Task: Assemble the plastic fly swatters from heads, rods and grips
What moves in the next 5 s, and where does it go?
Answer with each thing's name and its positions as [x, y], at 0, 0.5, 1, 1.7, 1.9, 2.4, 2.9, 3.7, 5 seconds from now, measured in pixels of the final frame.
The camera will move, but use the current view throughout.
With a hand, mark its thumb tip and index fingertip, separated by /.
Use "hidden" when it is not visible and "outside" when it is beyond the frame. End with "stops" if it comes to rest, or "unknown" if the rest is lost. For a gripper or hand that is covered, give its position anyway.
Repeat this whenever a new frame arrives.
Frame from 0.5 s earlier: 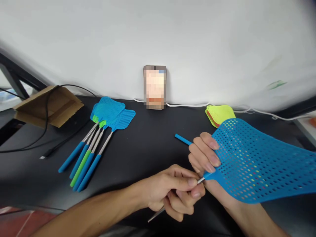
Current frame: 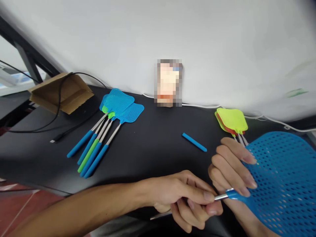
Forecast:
blue mesh swatter head: [281, 181] [239, 130] [217, 122] [205, 126] [198, 126] stops
telescopic metal rod: [190, 206] [178, 177] [176, 170] [166, 147] [165, 142] [170, 139] [183, 150] [167, 129] [163, 123]
left hand: [221, 201]/[207, 214] [199, 163]/[196, 177] [194, 149]/[198, 157] [174, 127]/[178, 127] [171, 128]/[173, 119] [181, 128]/[182, 121] [194, 147]/[195, 157] [172, 120]/[174, 127] [163, 115]/[162, 121]
right hand: [235, 143]/[240, 167] [228, 138]/[215, 127] [225, 136]/[220, 129] [215, 127]/[214, 123] [204, 133]/[211, 121] [199, 138]/[197, 133] [206, 137]/[200, 139] [193, 140]/[194, 138] [197, 146]/[195, 143]

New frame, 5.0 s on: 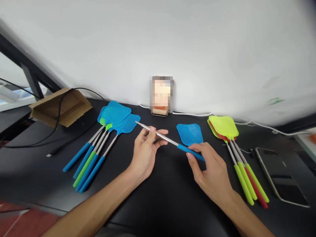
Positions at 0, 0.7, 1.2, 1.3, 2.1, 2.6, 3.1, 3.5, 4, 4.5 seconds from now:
blue mesh swatter head: [190, 134] [190, 134] [190, 134] [190, 134] [190, 134] [190, 134] [190, 134] [190, 134] [190, 132] [208, 121]
telescopic metal rod: [158, 134] [166, 140] [166, 138] [176, 142] [214, 156] [180, 166] [226, 162] [178, 162] [170, 144] [171, 150]
blue handle grip: [191, 153] [191, 159] [184, 166] [157, 178] [156, 190] [152, 191] [151, 193] [151, 187] [151, 175] [151, 178]
left hand: [157, 127]/[157, 132] [176, 142]/[175, 144] [176, 141]/[176, 146] [176, 143]/[182, 153] [195, 167]/[190, 184] [189, 160]/[188, 175] [198, 176]/[188, 191] [186, 157]/[184, 172] [176, 138]/[179, 144] [176, 142]/[179, 148]
right hand: [190, 154]/[188, 152] [186, 159]/[184, 157] [181, 160]/[181, 165] [184, 158]/[182, 163] [253, 130]/[251, 136] [194, 149]/[187, 157] [285, 125]/[290, 141] [196, 149]/[187, 156] [184, 137]/[202, 127] [211, 129]/[207, 137]

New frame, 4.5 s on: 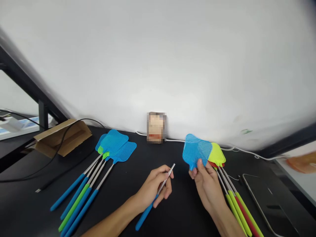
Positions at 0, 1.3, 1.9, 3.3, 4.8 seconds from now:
blue mesh swatter head: [197, 151] [195, 161] [196, 162] [175, 143] [214, 153]
telescopic metal rod: [165, 180] [168, 191] [170, 198] [168, 181] [227, 178]
blue handle grip: [146, 214] [145, 221] [144, 231] [156, 222] [244, 213]
left hand: [170, 171]/[173, 178] [179, 182]/[185, 185] [175, 187]/[187, 198] [172, 178]/[175, 178] [89, 170]/[89, 173]
right hand: [199, 159]/[197, 166] [187, 175]/[191, 189] [196, 167]/[191, 173] [163, 211]/[157, 206] [175, 174]/[172, 173]

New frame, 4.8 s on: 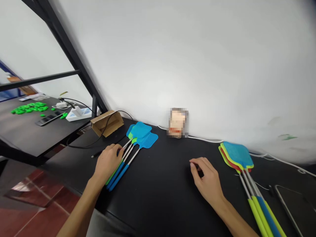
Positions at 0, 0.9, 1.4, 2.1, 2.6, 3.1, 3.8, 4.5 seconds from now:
blue mesh swatter head: [141, 130] [165, 131] [161, 123] [114, 114] [175, 123] [202, 148] [214, 160] [227, 153]
telescopic metal rod: [126, 145] [182, 154] [178, 151] [145, 130] [171, 164] [178, 184] [179, 190] [173, 173]
blue handle grip: [112, 160] [199, 175] [192, 169] [199, 168] [198, 168] [211, 162] stops
left hand: [123, 149]/[122, 151] [193, 159]/[194, 159] [185, 153]/[185, 157] [148, 126]/[147, 129] [177, 152]/[177, 142] [191, 166]/[195, 175] [197, 173]/[191, 186] [184, 156]/[184, 161]
right hand: [193, 165]/[190, 164] [193, 164]/[191, 175] [188, 164]/[183, 171] [195, 168]/[191, 163] [195, 165]/[195, 162] [206, 161]/[205, 171] [201, 169]/[193, 162] [218, 157]/[222, 167]

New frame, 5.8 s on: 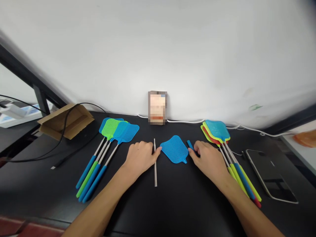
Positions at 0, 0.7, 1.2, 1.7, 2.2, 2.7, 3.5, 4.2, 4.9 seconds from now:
telescopic metal rod: [155, 163] [156, 150] [152, 135] [153, 137] [157, 141] [160, 147] [158, 147] [179, 166] [174, 170]
blue handle grip: [193, 149] [190, 150] [183, 150] [177, 153] [178, 157] [179, 162] [159, 175] [150, 190] [124, 192]
left hand: [159, 148]/[150, 154] [157, 140]/[154, 150] [147, 129]/[149, 133] [149, 131]/[151, 134] [152, 131]/[158, 142] [162, 140]/[156, 154] [163, 143]/[167, 153] [184, 164]/[181, 177] [182, 165]/[174, 180]
right hand: [191, 148]/[197, 153] [191, 149]/[194, 152] [189, 153]/[189, 151] [187, 156]/[187, 153] [187, 158]/[187, 153] [186, 162]/[182, 157] [171, 166]/[167, 175] [190, 151]/[185, 156] [196, 151]/[190, 155]

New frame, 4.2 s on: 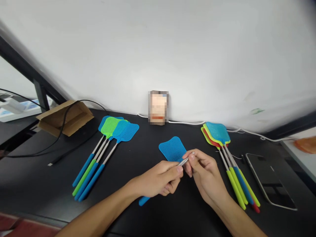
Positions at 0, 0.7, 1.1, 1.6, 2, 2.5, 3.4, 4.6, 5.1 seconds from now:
blue mesh swatter head: [173, 149] [173, 149] [173, 149] [173, 149] [173, 149] [181, 151] [199, 134] [195, 136] [195, 139]
telescopic metal rod: [178, 167] [173, 171] [220, 163] [175, 170] [157, 143] [164, 154] [171, 163] [167, 167] [168, 169]
blue handle grip: [150, 195] [148, 191] [147, 193] [149, 194] [146, 175] [150, 180] [147, 184] [146, 193] [146, 192]
left hand: [184, 166]/[179, 180] [181, 167]/[173, 182] [185, 178]/[174, 192] [179, 167]/[172, 184] [161, 140]/[165, 143] [168, 150]/[173, 152] [178, 162]/[180, 163] [175, 160]/[185, 164] [176, 164]/[185, 167]
right hand: [190, 153]/[185, 157] [196, 153]/[190, 157] [273, 135]/[277, 140] [183, 162]/[176, 162] [182, 148]/[187, 141] [183, 152]/[188, 160] [195, 148]/[194, 151] [213, 144]/[186, 144] [196, 148]/[194, 156]

